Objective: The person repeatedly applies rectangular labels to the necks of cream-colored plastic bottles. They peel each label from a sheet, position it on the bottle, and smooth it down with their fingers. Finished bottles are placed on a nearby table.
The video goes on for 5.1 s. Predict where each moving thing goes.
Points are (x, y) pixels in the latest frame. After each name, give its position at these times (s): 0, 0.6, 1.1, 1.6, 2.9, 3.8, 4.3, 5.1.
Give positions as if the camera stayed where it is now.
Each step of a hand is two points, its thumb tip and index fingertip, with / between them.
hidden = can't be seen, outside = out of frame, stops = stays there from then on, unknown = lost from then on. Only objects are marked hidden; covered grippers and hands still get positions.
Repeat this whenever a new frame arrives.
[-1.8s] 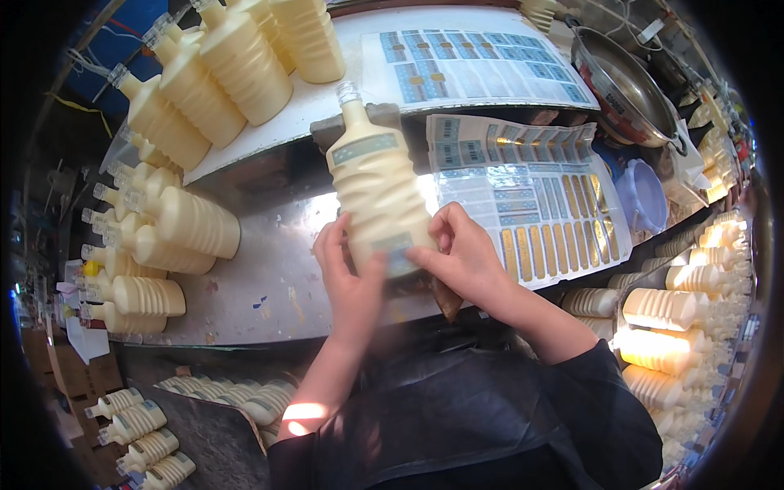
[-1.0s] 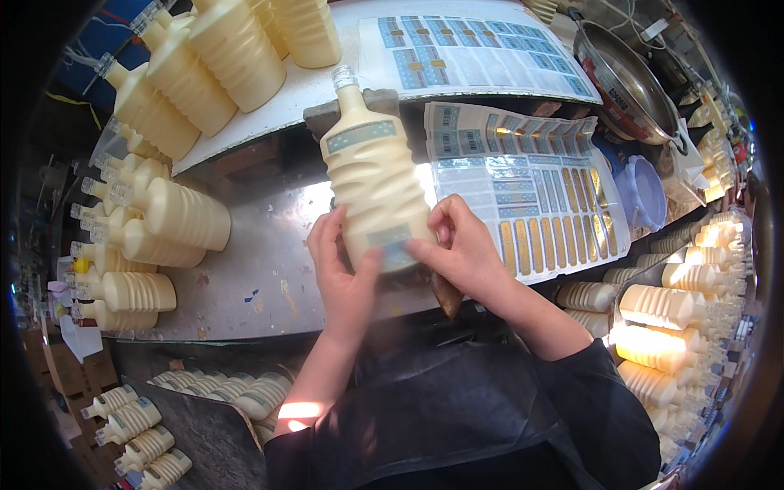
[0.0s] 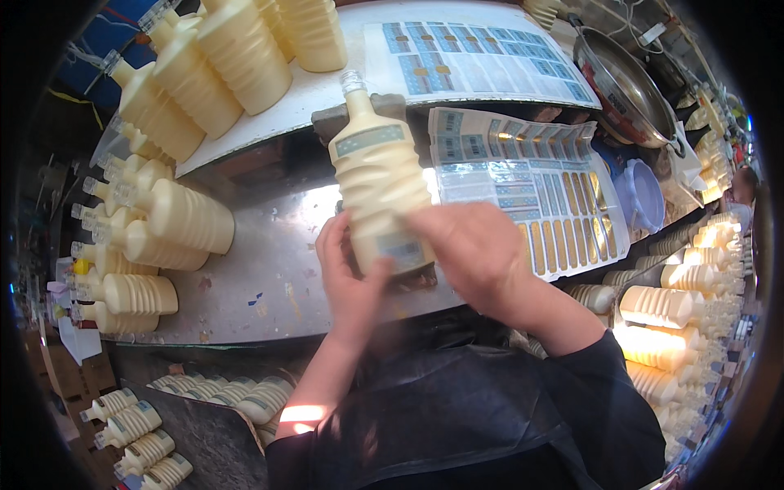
brown scraper card: (448, 267) (439, 233) (384, 254) (407, 252) hidden (466, 227) (430, 204) (432, 202)
narrow gold label: hidden hidden (459, 238) (459, 238) (469, 273) (377, 163) (366, 161) (365, 162)
left hand: (382, 255)/(350, 216) (385, 239)/(350, 210) (338, 234)/(356, 212) (383, 262)/(350, 215) (415, 278)/(425, 248) (352, 171)/(345, 167) (339, 170)/(333, 166) (356, 149)/(332, 141)
right hand: (431, 248)/(418, 217) (443, 237)/(455, 209) (399, 294)/(389, 274) (414, 261)/(421, 233) (485, 308)/(482, 292) (418, 175)/(411, 181) (405, 154)/(410, 156) (388, 143)/(393, 137)

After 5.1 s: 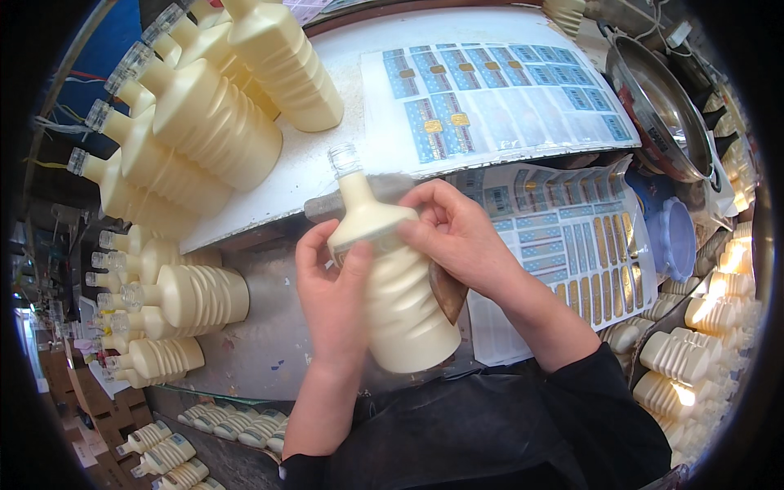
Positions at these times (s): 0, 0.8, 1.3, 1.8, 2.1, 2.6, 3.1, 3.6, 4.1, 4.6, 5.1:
brown scraper card: (448, 293) (458, 283) (450, 291) (452, 291) (436, 206) (477, 232) (444, 287) (447, 288) (460, 277) (462, 281) (461, 284)
narrow gold label: (375, 243) (376, 244) (375, 244) (378, 244) (377, 244) (369, 248) (375, 245) (377, 244) (392, 241) stops
left hand: (361, 242)/(335, 223) (357, 243)/(334, 223) (356, 244)/(335, 223) (357, 245)/(337, 224) (350, 242)/(336, 222) (321, 252)/(321, 226) (327, 247)/(339, 227) (323, 247)/(341, 224) (381, 260)/(350, 225) (353, 239)/(354, 228) (351, 238)/(351, 227)
right hand: (398, 228)/(404, 211) (410, 217)/(405, 209) (402, 224)/(401, 211) (408, 222)/(402, 212) (439, 196)/(425, 178) (468, 189)/(453, 187) (401, 229)/(404, 215) (406, 225)/(407, 206) (420, 226)/(411, 209) stops

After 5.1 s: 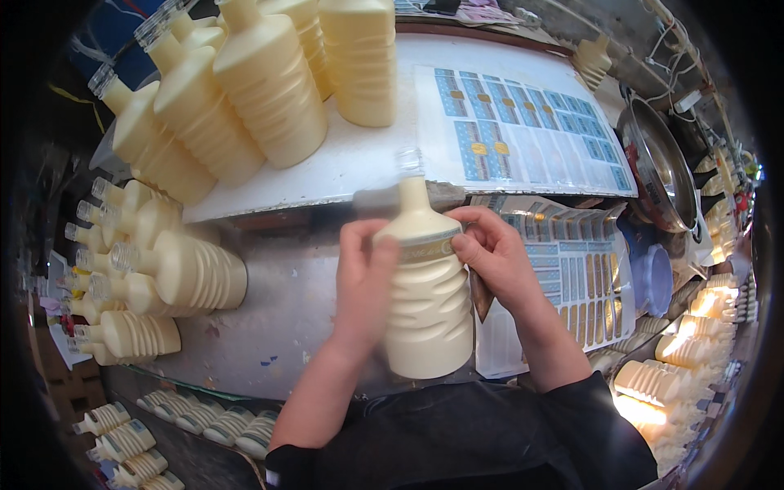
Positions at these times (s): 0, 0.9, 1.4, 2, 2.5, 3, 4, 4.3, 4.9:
cream ribbed bottle: (426, 292) (423, 292) (421, 288) (421, 292) (425, 293) (435, 311) (420, 292) (424, 289) (429, 290)
brown scraper card: (481, 295) (476, 297) (488, 233) (456, 196) (454, 206) (405, 188) (480, 202) (450, 198) (433, 200)
left hand: (388, 237)/(384, 227) (387, 239)/(382, 229) (361, 231)/(380, 223) (386, 246)/(376, 227) (413, 280)/(378, 225) (432, 276)/(386, 226) (371, 259)/(374, 239) (431, 318)/(390, 268) (443, 318)/(392, 247)
right hand: (450, 240)/(446, 222) (446, 243)/(443, 223) (483, 211)/(475, 191) (467, 195)/(470, 175) (452, 208)/(461, 161) (412, 207)/(404, 166) (476, 205)/(477, 164) (458, 200)/(455, 156) (438, 206)/(432, 164)

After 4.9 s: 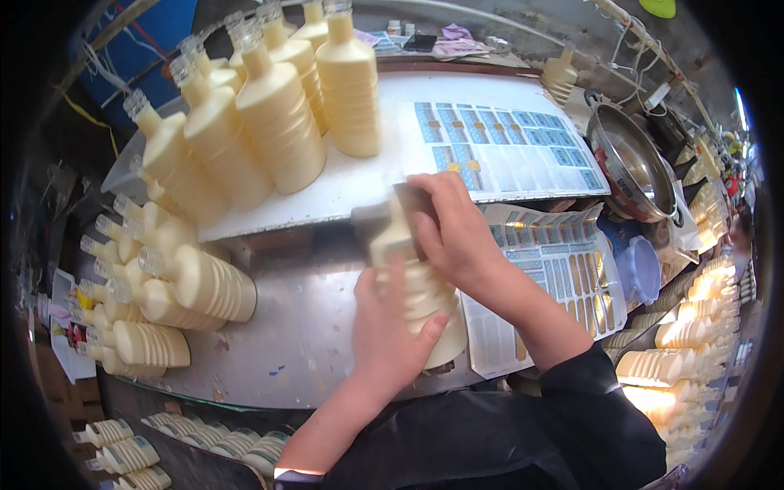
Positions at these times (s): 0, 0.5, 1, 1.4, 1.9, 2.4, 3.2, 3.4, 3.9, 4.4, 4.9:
brown scraper card: (412, 211) (448, 212) (520, 199) (539, 188) (503, 243) (500, 276) (483, 357) (477, 379) (472, 377) stops
narrow gold label: (397, 253) (393, 252) (390, 250) (400, 252) (402, 248) (400, 240) stops
blue label with gold seal: (469, 167) (469, 167) (469, 167) (469, 167) (468, 167) (465, 231) (429, 350) stops
left hand: (432, 316)/(381, 255) (411, 311)/(351, 255) (410, 337)/(357, 289) (420, 337)/(361, 291) (420, 336)/(365, 289) (414, 358)/(369, 316) (407, 341)/(367, 306) (391, 340)/(364, 305) (401, 337)/(366, 306) stops
right hand: (416, 216)/(408, 181) (454, 217)/(460, 186) (525, 158)/(524, 148) (536, 148)/(529, 134) (484, 199)/(476, 177) (482, 234)/(473, 219) (475, 347)/(462, 335) (449, 334)/(447, 305) (440, 335)/(437, 310) stops

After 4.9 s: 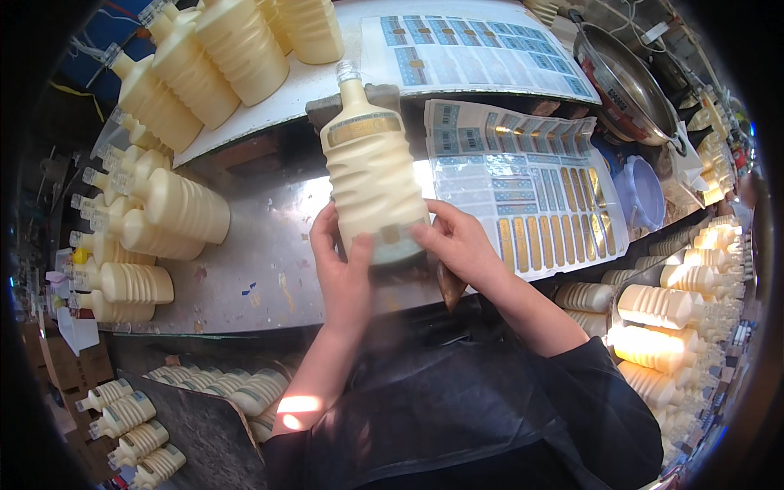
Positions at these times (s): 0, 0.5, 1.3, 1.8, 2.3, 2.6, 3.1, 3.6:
brown scraper card: (450, 287) (450, 287) (474, 233) (460, 273) (468, 261) (472, 266) (457, 283) (441, 285)
blue label with gold seal: (391, 241) (389, 240) (392, 240) (390, 240) (407, 234) (399, 236) (387, 241) (387, 245)
left hand: (366, 232)/(333, 202) (355, 238)/(332, 203) (358, 236)/(332, 202) (352, 243)/(334, 209) (398, 255)/(350, 209) (387, 258)/(345, 212) (371, 263)/(331, 216) (344, 241)/(334, 215)
right hand: (412, 230)/(413, 209) (416, 228)/(409, 205) (459, 185)/(438, 190) (429, 218)/(415, 199) (442, 211)/(419, 203) (441, 220)/(422, 205) (430, 225)/(413, 205) (412, 231)/(416, 207)

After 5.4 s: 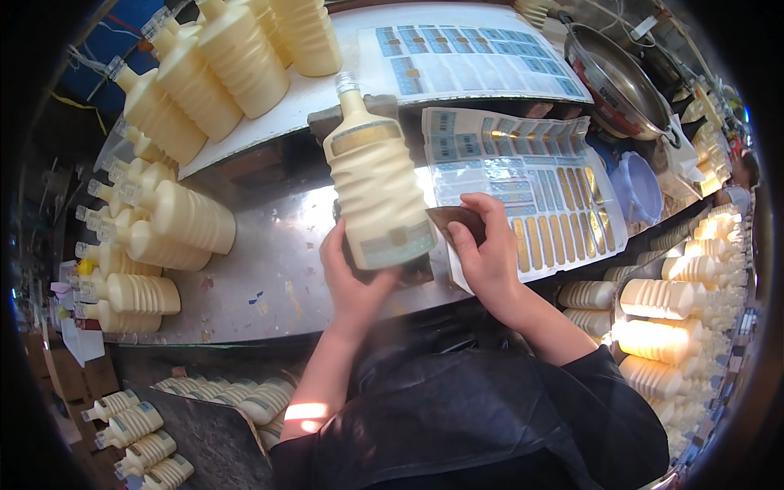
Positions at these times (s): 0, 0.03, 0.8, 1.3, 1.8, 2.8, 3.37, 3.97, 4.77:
cream ribbed bottle: (376, 186) (376, 186) (379, 183) (372, 184) (372, 187) (378, 184) (372, 188) (386, 194) (183, 483)
brown scraper card: (454, 223) (454, 224) (447, 237) (443, 245) (444, 252) (392, 253) (440, 257) (431, 157) (385, 108)
narrow gold label: (365, 137) (365, 137) (366, 131) (363, 137) (363, 140) (367, 135) (366, 144) (382, 142) hidden
blue label with gold seal: (396, 244) (396, 244) (412, 236) (394, 244) (394, 247) hidden (394, 248) (405, 248) hidden
left hand: (384, 253)/(345, 221) (386, 254)/(346, 221) (393, 251)/(357, 219) (393, 265)/(341, 223) (349, 240)/(333, 213) (390, 256)/(354, 222) (352, 240)/(335, 221) (361, 127)/(353, 127) (148, 488)/outside
right hand: (452, 230)/(461, 206) (448, 235)/(453, 213) (396, 305)/(380, 288) (445, 226)/(450, 210) (448, 237)/(453, 223) (407, 256)/(403, 237) (442, 243)/(443, 226) (433, 140)/(423, 127) (385, 92)/(370, 87)

